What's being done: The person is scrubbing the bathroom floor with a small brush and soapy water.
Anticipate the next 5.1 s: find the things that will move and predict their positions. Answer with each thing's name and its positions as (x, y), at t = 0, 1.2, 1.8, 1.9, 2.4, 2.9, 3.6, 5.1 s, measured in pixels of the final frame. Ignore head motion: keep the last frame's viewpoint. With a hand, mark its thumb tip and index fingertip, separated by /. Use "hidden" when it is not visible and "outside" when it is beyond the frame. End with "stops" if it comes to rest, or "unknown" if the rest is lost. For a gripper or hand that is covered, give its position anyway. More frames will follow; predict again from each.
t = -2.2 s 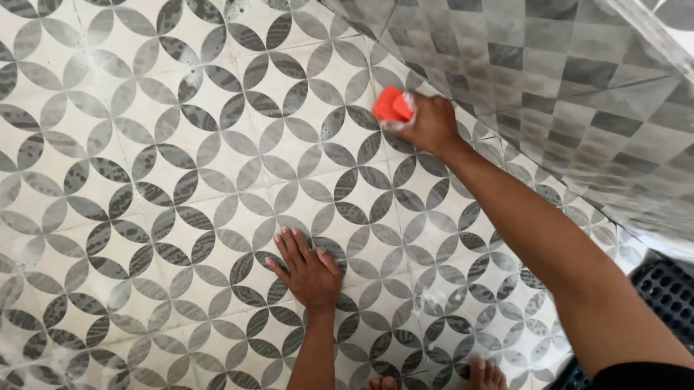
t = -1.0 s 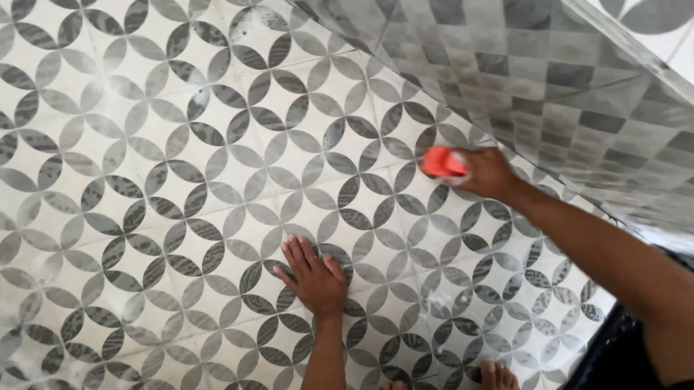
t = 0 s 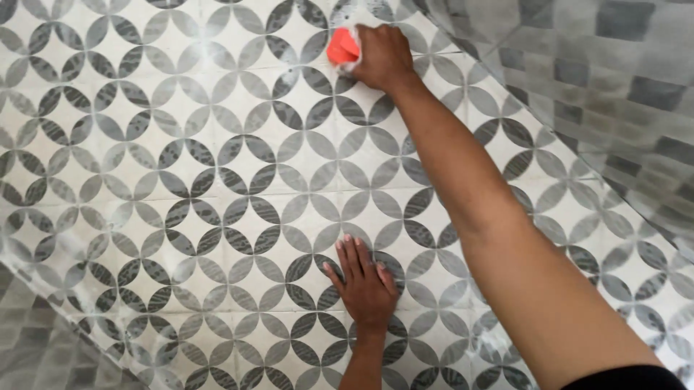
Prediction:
orange-red scrub brush: (356, 50) (268, 56) (311, 24) (323, 14) (327, 31) (340, 70) (343, 156) (204, 335)
left hand: (377, 264)/(356, 239) (376, 257)/(353, 233) (373, 263)/(349, 237) (371, 264)/(347, 239) (368, 263)/(345, 238) (373, 270)/(348, 242) (330, 239)/(303, 220) (208, 322)/(177, 334)
right hand: (338, 71)/(356, 44) (258, 71)/(272, 47) (295, 38)/(312, 22) (306, 26)/(327, 13) (303, 26)/(329, 12) (312, 58)/(335, 76) (323, 153)/(346, 154) (397, 280)/(394, 272)

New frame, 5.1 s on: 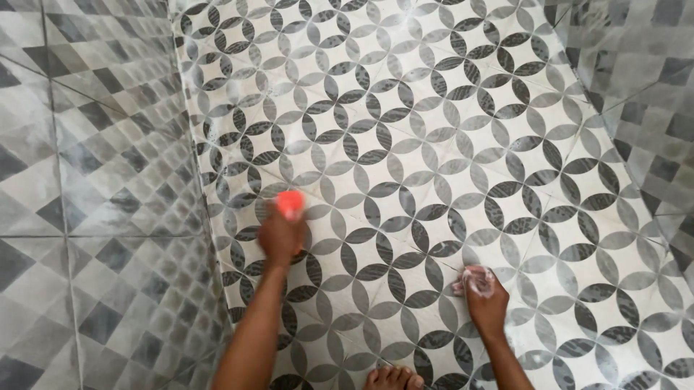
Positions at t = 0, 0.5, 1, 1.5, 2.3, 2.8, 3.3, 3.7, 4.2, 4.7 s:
orange-red scrub brush: (291, 219) (237, 200) (325, 150) (363, 218) (222, 154) (381, 157) (248, 142) (262, 101) (387, 127) (315, 102)
left hand: (302, 210)/(273, 205) (243, 180)/(208, 180) (332, 141)/(323, 127) (367, 222)/(364, 194) (234, 139)/(206, 128) (384, 165)/(381, 138) (263, 134)/(240, 126) (275, 100)/(255, 83) (385, 130)/(385, 109) (334, 117)/(331, 95)
right hand: (465, 274)/(464, 269) (426, 285)/(439, 262) (422, 284)/(445, 261) (418, 282)/(441, 260) (432, 250)/(458, 227) (416, 224)/(449, 203) (417, 224)/(446, 203) (413, 222)/(440, 201) (411, 224)/(436, 203) (411, 227)/(436, 206)

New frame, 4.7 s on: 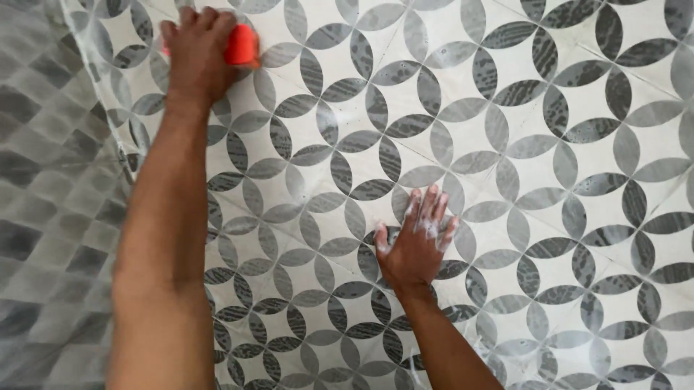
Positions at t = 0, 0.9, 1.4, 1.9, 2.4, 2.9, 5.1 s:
orange-red scrub brush: (215, 46) (298, 74) (324, 87) (192, 39) (172, 51) (261, 52) (201, 15)
left hand: (256, 63)/(239, 26) (321, 80)/(329, 63) (347, 96)/(360, 85) (188, 35)/(193, 27) (206, 50)/(176, 44) (256, 48)/(257, 41) (197, 3)/(176, 7)
right hand: (383, 225)/(419, 192) (380, 232)/(417, 201) (377, 242)/(414, 210) (375, 234)/(414, 205) (376, 233)/(416, 204) (373, 235)/(413, 207) (395, 240)/(438, 214)

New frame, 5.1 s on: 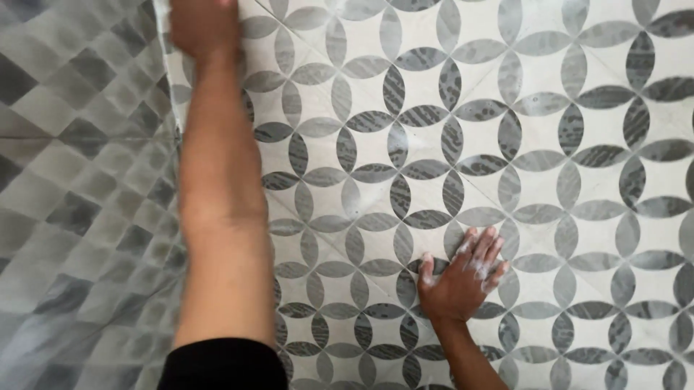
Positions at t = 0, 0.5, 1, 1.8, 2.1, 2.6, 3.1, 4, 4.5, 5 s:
orange-red scrub brush: (220, 4) (322, 18) (459, 36) (672, 257) outside outside outside outside outside outside
right hand: (428, 256)/(476, 230) (442, 241)/(494, 214) (399, 221)/(445, 179) outside outside outside outside outside outside outside

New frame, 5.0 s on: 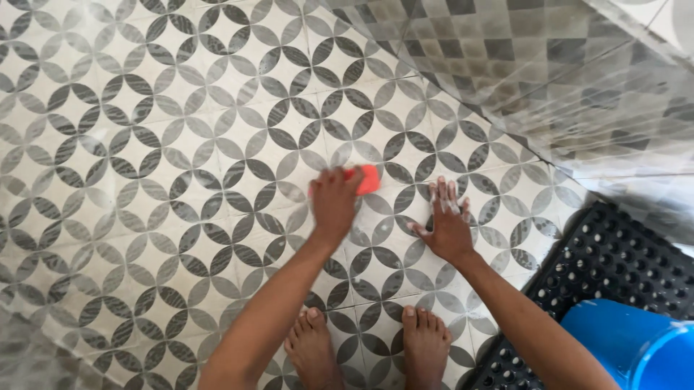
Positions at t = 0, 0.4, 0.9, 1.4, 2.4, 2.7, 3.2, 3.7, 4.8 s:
orange-red scrub brush: (348, 183) (370, 186) (290, 201) (352, 185) (489, 174) (498, 179) (343, 184) (479, 163) (405, 169)
left hand: (351, 190)/(358, 170) (369, 193)/(379, 172) (297, 214)/(292, 184) (340, 210)/(341, 179) (280, 265)/(271, 248) (275, 265)/(268, 249) (256, 281)/(249, 268) (263, 267)/(255, 256) (268, 272)/(261, 258)
right hand: (409, 225)/(435, 182) (411, 223)/(426, 177) (409, 219)/(435, 176) (360, 221)/(354, 175) (472, 184)/(473, 163) (478, 191)/(479, 168) (325, 205)/(321, 186) (463, 174)/(459, 152) (384, 188)/(377, 170)

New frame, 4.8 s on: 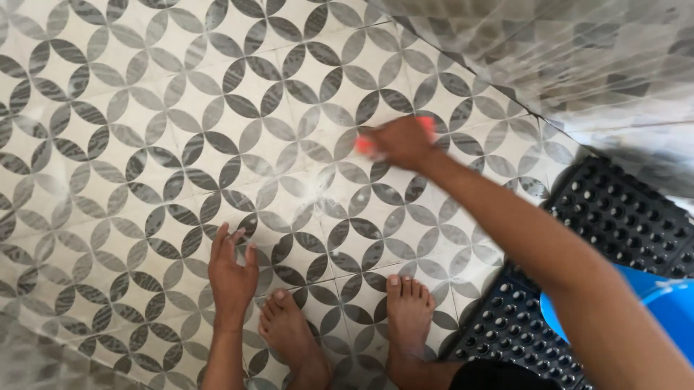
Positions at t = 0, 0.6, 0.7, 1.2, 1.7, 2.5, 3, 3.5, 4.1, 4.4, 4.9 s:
orange-red scrub brush: (397, 136) (492, 130) (470, 126) (329, 146) (322, 187) (270, 155) (300, 262) (405, 159) (324, 174) (346, 162) (325, 70)
left hand: (250, 245)/(242, 231) (256, 242)/(247, 228) (258, 242)/(249, 227) (250, 250)/(239, 236) (247, 263)/(236, 247) (247, 283)/(239, 267) (203, 275)/(198, 262) (267, 250)/(261, 232) (325, 219)/(314, 181) (354, 193)/(345, 148) (327, 90)/(335, 58)
right hand: (374, 157)/(368, 137) (469, 142)/(472, 118) (444, 144)/(443, 119) (307, 172)/(306, 150) (299, 208)/(303, 191) (248, 160)/(250, 149) (293, 274)/(284, 254) (399, 154)/(411, 152) (328, 164)/(329, 161) (351, 174)/(346, 163) (388, 155)/(400, 136)

